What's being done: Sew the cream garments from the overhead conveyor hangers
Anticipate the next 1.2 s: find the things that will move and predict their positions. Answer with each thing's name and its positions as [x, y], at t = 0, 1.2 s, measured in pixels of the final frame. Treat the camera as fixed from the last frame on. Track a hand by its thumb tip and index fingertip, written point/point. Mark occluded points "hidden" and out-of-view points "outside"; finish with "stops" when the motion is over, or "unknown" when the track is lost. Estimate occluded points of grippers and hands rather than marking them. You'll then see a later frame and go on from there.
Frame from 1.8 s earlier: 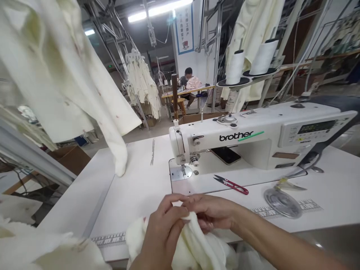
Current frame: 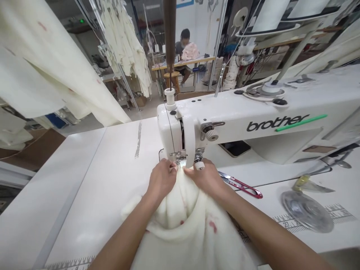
left hand: [174, 167]/[176, 169] [172, 162]/[174, 159]

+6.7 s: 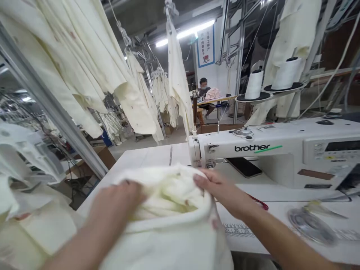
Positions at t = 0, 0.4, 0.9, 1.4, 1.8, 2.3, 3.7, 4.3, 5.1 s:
cream garment with pink print: [169, 221] [215, 232] [218, 248] [219, 248] [211, 240] [206, 225] [207, 221] [206, 226] [205, 217]
right hand: [192, 179]/[182, 178] [224, 197]/[217, 205] [211, 212]/[212, 216] [205, 215]/[208, 223] [211, 206]/[207, 213] [207, 186]/[209, 191] [207, 179]/[208, 183] [204, 177]/[208, 181] [212, 174]/[210, 175]

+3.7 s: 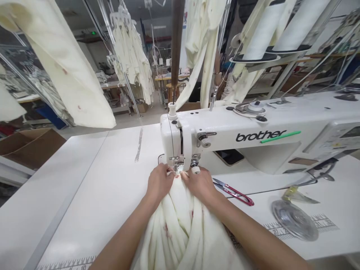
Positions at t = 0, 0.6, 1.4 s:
right hand: [185, 171]/[186, 174] [181, 168]/[185, 172] [192, 167]/[189, 168]

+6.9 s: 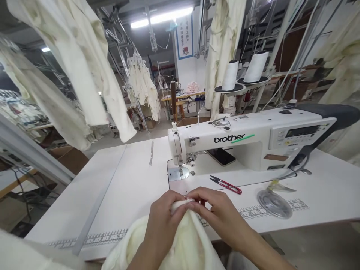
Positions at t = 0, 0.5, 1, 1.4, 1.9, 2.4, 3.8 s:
cream garment with pink print: [180, 244] [181, 251] [181, 239] [181, 216] [184, 213] [186, 202] [186, 211]
left hand: [184, 203]/[186, 204] [178, 217]/[185, 219] [178, 197]/[177, 185] [182, 179]/[179, 179] [178, 172]/[179, 175] [177, 171]/[179, 173] [176, 168]/[179, 168]
right hand: [188, 201]/[186, 203] [183, 222]/[190, 221] [184, 200]/[180, 208] [184, 177]/[186, 185] [188, 172]/[188, 174] stops

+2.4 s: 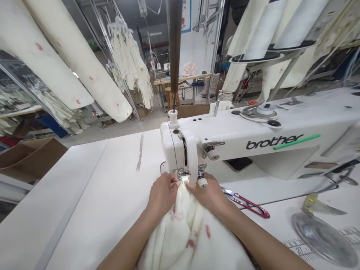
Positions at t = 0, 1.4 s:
cream garment with pink print: [188, 234] [190, 249]
left hand: [175, 182]/[177, 185] [173, 178]/[177, 176]

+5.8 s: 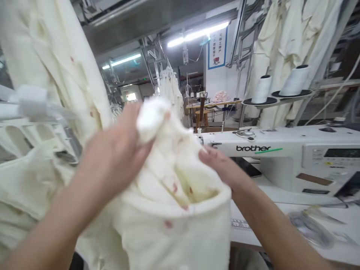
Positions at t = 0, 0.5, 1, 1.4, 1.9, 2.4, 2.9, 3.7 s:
cream garment with pink print: [172, 195] [191, 221] [195, 226] [197, 233] [200, 227] [201, 215] stops
left hand: [152, 141]/[143, 117] [189, 188]/[194, 191] [194, 197]/[197, 201] [198, 205]/[203, 206] [193, 200]/[197, 201] [199, 186]/[200, 187] [197, 175]/[198, 178] [197, 174]/[198, 175]
right hand: [194, 150]/[184, 151] [207, 189]/[198, 193] [203, 195]/[197, 189] [205, 199]/[208, 206] [201, 196]/[203, 205] [205, 186]/[201, 191] [206, 178]/[207, 180] [208, 176]/[208, 178]

